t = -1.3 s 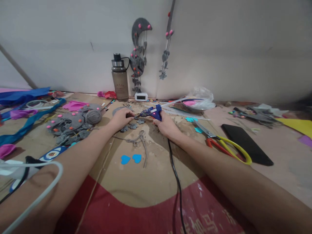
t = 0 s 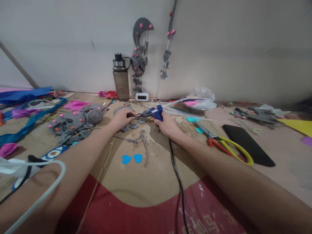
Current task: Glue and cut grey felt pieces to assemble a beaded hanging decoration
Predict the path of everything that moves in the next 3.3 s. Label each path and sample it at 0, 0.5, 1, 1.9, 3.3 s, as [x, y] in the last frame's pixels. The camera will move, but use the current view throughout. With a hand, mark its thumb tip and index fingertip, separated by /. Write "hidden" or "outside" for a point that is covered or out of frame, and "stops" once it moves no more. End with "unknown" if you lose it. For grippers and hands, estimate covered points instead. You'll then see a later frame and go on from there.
blue hot glue gun: [155, 112] [154, 112] [155, 112] [163, 109] [158, 109]
right hand: [155, 120]/[156, 116] [155, 120]/[155, 116] [155, 119]/[155, 116] [160, 115]/[161, 114] [157, 117]/[158, 112]

